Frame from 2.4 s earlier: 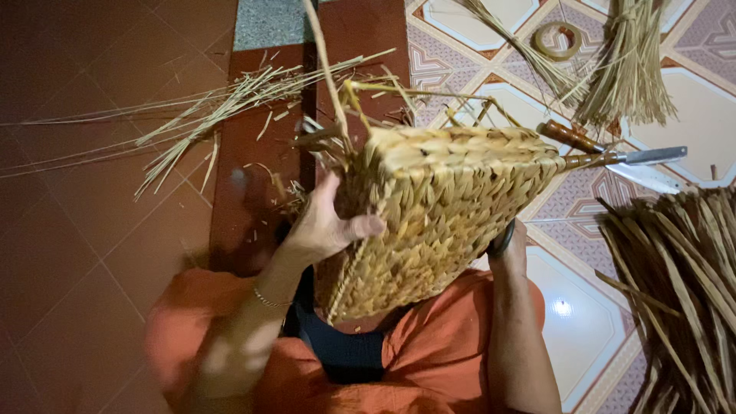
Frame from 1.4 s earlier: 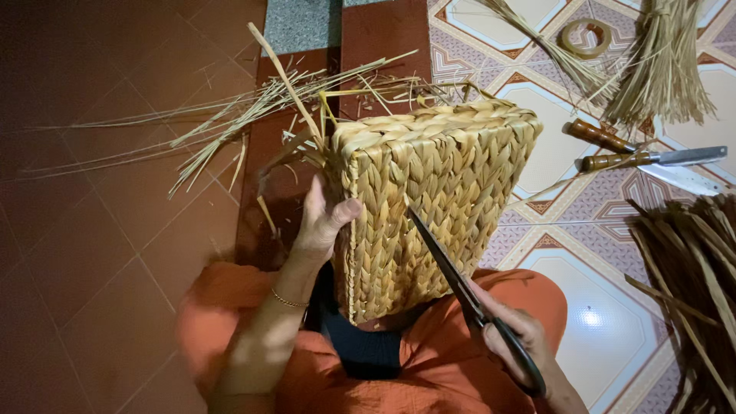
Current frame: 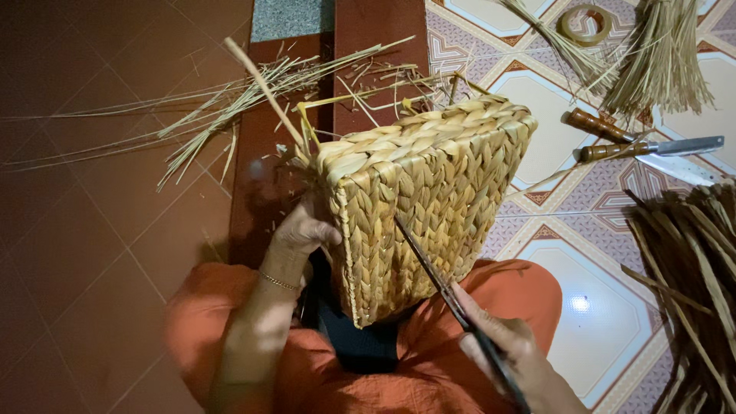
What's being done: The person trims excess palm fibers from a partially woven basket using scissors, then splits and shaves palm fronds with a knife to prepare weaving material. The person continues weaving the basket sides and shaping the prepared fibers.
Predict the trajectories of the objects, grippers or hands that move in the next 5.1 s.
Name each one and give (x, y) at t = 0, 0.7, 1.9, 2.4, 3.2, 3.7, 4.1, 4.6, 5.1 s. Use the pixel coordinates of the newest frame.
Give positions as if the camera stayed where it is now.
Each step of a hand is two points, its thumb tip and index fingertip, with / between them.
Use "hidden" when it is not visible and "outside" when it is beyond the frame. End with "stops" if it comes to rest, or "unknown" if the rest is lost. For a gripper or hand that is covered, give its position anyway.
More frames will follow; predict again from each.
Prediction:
partially woven basket: (414, 201) (406, 204) (407, 197) (416, 196) (361, 172) (364, 174) (393, 166) (373, 169) (382, 197)
black-handled scissors: (462, 316) (461, 305) (468, 311) (455, 308) (578, 264) (566, 273) (582, 267) stops
left hand: (336, 238)/(354, 177) (332, 250)/(355, 177) (327, 232)/(340, 174) (342, 232)/(356, 182) (267, 143)/(296, 129) (260, 138)/(295, 128) (293, 130)/(302, 127) (417, 162)/(417, 175) (458, 203)/(461, 187)
right hand: (464, 339)/(461, 285) (466, 319)/(461, 308) (474, 333)/(466, 282) (470, 321)/(461, 275) (568, 280)/(592, 263) (568, 288)/(582, 278) (471, 217)/(490, 187) (497, 206)/(465, 191) (511, 214)/(532, 201)

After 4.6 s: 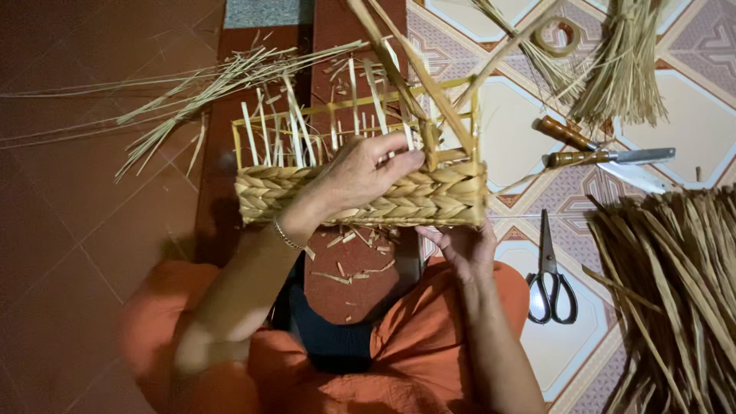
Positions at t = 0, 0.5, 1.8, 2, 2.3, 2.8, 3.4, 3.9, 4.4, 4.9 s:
partially woven basket: (362, 167) (370, 196) (375, 193) (377, 193) (381, 192) (389, 185) (382, 187) (385, 186) (385, 184) (393, 182)
left hand: (411, 162)/(409, 175) (449, 204)/(451, 188) (449, 181)/(444, 164) (475, 208)/(464, 179) (490, 211)/(488, 182) (461, 188)/(459, 176) (479, 207)/(479, 191) (472, 187)/(467, 180) (474, 180)/(469, 155) (490, 189)/(500, 183)
right hand: (484, 206)/(450, 190) (494, 214)/(514, 201) (569, 255)/(536, 240) (567, 256)/(527, 244) (563, 254)/(532, 262) (488, 194)/(496, 176) (510, 193)/(523, 172) (505, 203)/(508, 210) (517, 219)/(540, 214) (570, 170)/(575, 167)

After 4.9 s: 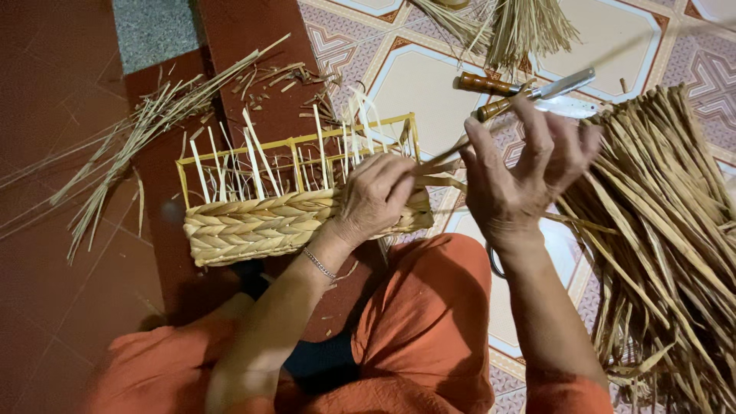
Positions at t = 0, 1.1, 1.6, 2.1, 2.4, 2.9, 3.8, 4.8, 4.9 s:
partially woven basket: (301, 195) (308, 175) (310, 181) (309, 177) (312, 175) (309, 179) (327, 185) (299, 180) (298, 177)
left hand: (409, 171)/(416, 163) (392, 248)/(369, 198) (356, 233)/(357, 203) (355, 231)/(354, 200) (354, 226)/(354, 197) (361, 238)/(335, 199) (340, 244)/(339, 217) (414, 194)/(405, 204) (387, 185)/(380, 199)
right hand: (469, 137)/(473, 134) (434, 130)/(427, 136) (467, 150)/(458, 160) (523, 159)/(510, 169) (536, 177)/(529, 176) (479, 186)/(486, 166) (455, 189)/(452, 186) (416, 206)/(411, 208) (421, 214)/(414, 200)

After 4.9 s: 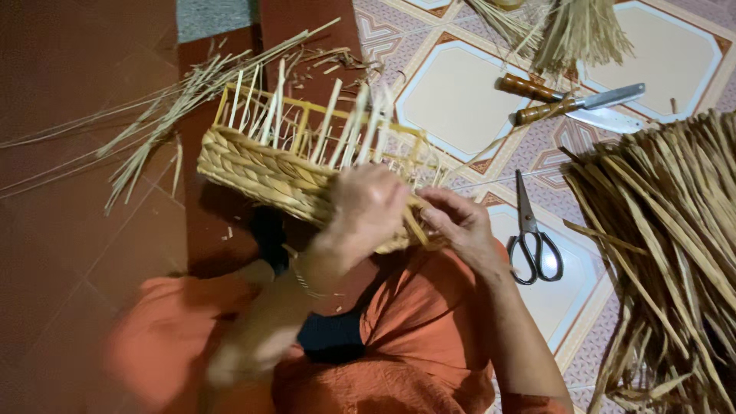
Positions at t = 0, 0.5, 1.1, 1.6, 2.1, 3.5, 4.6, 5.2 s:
partially woven basket: (316, 163) (296, 177) (209, 205) (189, 214) (199, 214) (195, 218) (188, 241) (226, 115)
left hand: (401, 180)/(393, 193) (169, 183)/(179, 195) (109, 253)/(112, 251) (105, 266)/(102, 261) (118, 263)/(121, 254) (98, 280)/(89, 281) (149, 286)/(142, 286) (158, 186)/(124, 147)
right hand: (432, 215)/(427, 200) (377, 202)/(375, 183) (227, 210)/(226, 184) (146, 224)/(143, 215) (139, 251)/(130, 245) (128, 260)/(146, 230) (222, 239)/(229, 199) (329, 149)/(337, 96)

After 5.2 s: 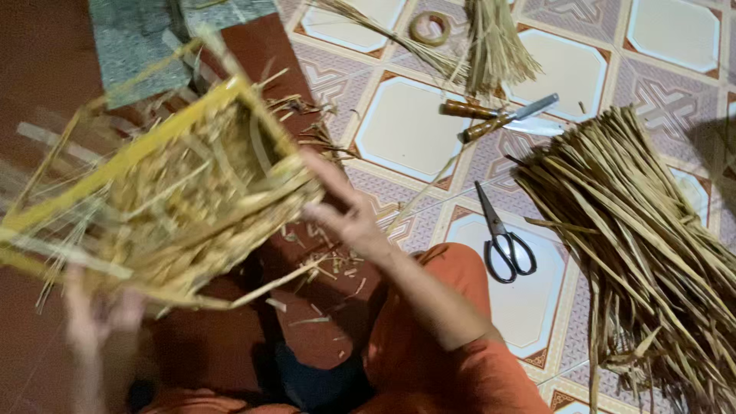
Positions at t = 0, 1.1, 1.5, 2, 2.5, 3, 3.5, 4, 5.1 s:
partially woven basket: (178, 190) (497, 49) (473, 53) stops
black-handled scissors: (499, 233) (499, 233) (499, 233) (506, 228) (495, 218) (470, 193) (365, 178) (271, 262) (284, 131)
flat dried palm strip: (431, 184) (431, 184) (415, 189) (382, 180) (366, 227) (233, 227) (89, 237) (118, 265) (154, 279)
pile of small fiber clippings: (316, 253) (316, 253) (316, 253) (316, 253) (316, 253) (316, 253) (316, 253) (163, 245) (205, 225)
left hand: (122, 282)/(73, 246) (438, 134)/(429, 99) (377, 210)/(367, 199) (348, 228)/(345, 228) (306, 282)/(302, 274) (223, 293)/(219, 290) (78, 312)/(74, 304) (86, 312)/(78, 304) (121, 301)/(108, 292)
right hand: (308, 212)/(308, 162) (580, 43)/(578, 34) (575, 87)/(586, 73) (496, 245)/(512, 236) (485, 246)/(500, 236) (447, 213)/(453, 198) (352, 193)/(358, 172) (272, 277)/(262, 250) (278, 115)/(273, 118)

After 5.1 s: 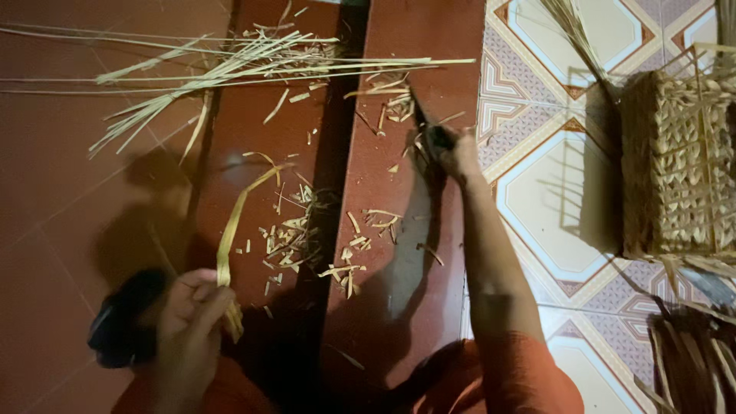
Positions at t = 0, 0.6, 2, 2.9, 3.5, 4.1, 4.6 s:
black-handled scissors: (428, 129) (373, 240) (346, 310) (442, 241) (470, 212) (461, 248) (461, 248)
flat dried palm strip: (236, 213) (198, 239) (183, 255) (408, 242) (462, 271) (465, 271) hidden
bunch of long thin reeds: (247, 71) (247, 71) (247, 71) (247, 71) (247, 71) (247, 71) (242, 51)
pile of small fiber clippings: (328, 230) (314, 231) (283, 248) (305, 213) stops
left hand: (223, 293)/(215, 273) (197, 314)/(192, 297) (188, 306)/(177, 292) (383, 308)/(382, 301) (362, 263)/(362, 254) (321, 223)/(319, 215) (316, 203)/(313, 196)
right hand: (448, 127)/(437, 124) (391, 256)/(392, 237) (360, 326)/(366, 303) (447, 258)/(453, 240) (463, 221)/(466, 213) (408, 73)/(409, 35) (405, 69)/(392, 62)

